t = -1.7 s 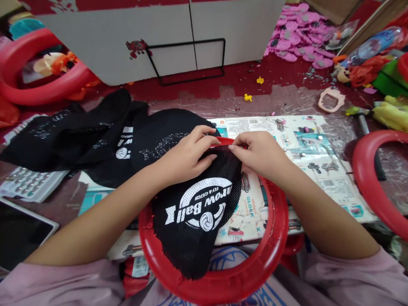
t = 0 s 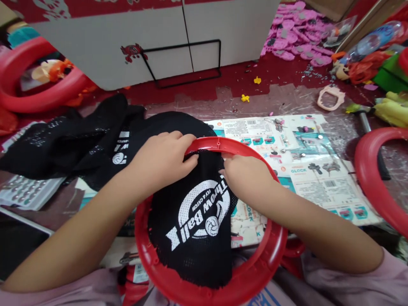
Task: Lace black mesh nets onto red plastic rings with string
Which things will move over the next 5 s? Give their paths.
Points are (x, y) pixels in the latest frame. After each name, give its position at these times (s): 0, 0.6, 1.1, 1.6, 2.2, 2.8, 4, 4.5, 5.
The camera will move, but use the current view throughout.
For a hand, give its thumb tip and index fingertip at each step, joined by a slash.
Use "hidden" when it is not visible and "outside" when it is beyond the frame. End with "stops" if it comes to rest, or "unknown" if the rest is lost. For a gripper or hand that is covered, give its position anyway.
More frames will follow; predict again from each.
red plastic ring with pegs: (211, 223) (212, 226) (214, 228) (214, 229) (215, 226) (214, 226) (219, 227) stops
black Throw Ball mesh net: (196, 214) (200, 219) (201, 220) (201, 221) (206, 217) (204, 216) (217, 220) stops
left hand: (198, 154)/(197, 143) (207, 151)/(204, 156) (207, 148)/(202, 153) (206, 151)/(205, 152) (213, 163)/(222, 147) (214, 163)/(219, 151) (211, 155)/(212, 159) (207, 149)/(204, 154) (205, 154)/(204, 157)
right hand: (224, 170)/(228, 171) (227, 159)/(212, 159) (223, 157)/(216, 156) (229, 157)/(222, 155) (233, 147)/(232, 154) (235, 148)/(233, 154) (234, 158)/(222, 157) (227, 156)/(218, 155) (229, 158)/(219, 158)

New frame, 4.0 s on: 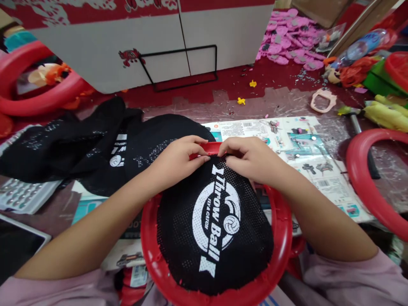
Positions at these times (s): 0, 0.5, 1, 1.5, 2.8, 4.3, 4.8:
left hand: (208, 157)/(209, 161) (205, 151)/(201, 156) (202, 156)/(201, 159) (213, 168)/(221, 150) (203, 158)/(204, 157) (206, 152)/(202, 157) (215, 172)/(222, 152)
right hand: (230, 160)/(219, 159) (223, 158)/(215, 157) (225, 160)/(216, 160) (230, 149)/(230, 154) (227, 154)/(232, 159) (223, 159)/(213, 158) (229, 151)/(220, 138)

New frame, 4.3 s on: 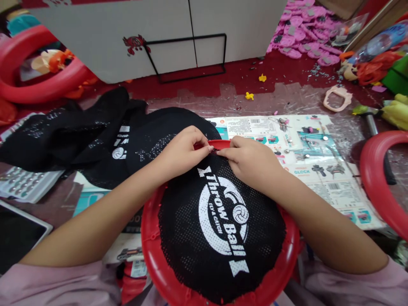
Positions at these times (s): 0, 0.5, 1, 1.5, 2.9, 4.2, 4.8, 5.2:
left hand: (211, 148)/(206, 153) (219, 169)/(228, 148) (219, 169)/(224, 150) (208, 151)/(213, 147) (211, 146)/(207, 152) (218, 159)/(226, 149) (212, 154)/(216, 142) (216, 156)/(219, 146)
right hand: (228, 155)/(217, 154) (235, 147)/(226, 133) (233, 146)/(227, 130) (233, 158)/(242, 166) (232, 151)/(234, 156) (233, 143)/(234, 150) (240, 146)/(240, 152) (236, 162)/(239, 168)

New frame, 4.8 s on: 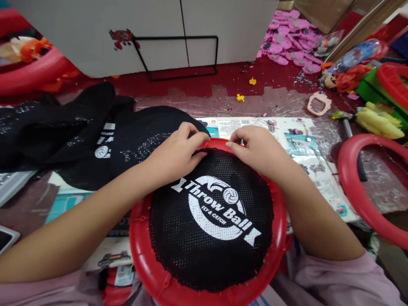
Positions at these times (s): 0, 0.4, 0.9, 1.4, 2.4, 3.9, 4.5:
left hand: (203, 153)/(206, 141) (207, 155)/(210, 146) (204, 147)/(201, 152) (203, 145)/(198, 150) (206, 156)/(215, 152) (203, 147)/(200, 150) (205, 146)/(201, 149)
right hand: (230, 146)/(230, 152) (227, 161)/(229, 167) (217, 150)/(223, 154) (221, 149)/(225, 156) (226, 146)/(228, 153) (225, 148)/(229, 153) (228, 149)/(229, 155)

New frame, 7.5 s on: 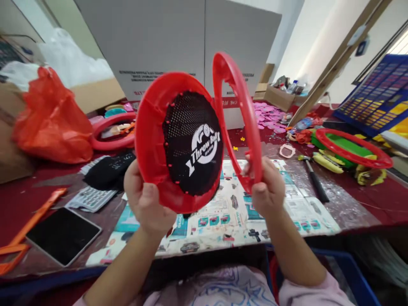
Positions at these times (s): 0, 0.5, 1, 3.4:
red plastic ring with pegs: (178, 143) (188, 143) (195, 144) (179, 154)
smooth red plastic ring: (237, 123) (218, 137) (214, 142) (204, 151)
right hand: (262, 188)/(243, 164) (213, 209)/(214, 177) (207, 205)/(200, 184) (208, 207)/(198, 184)

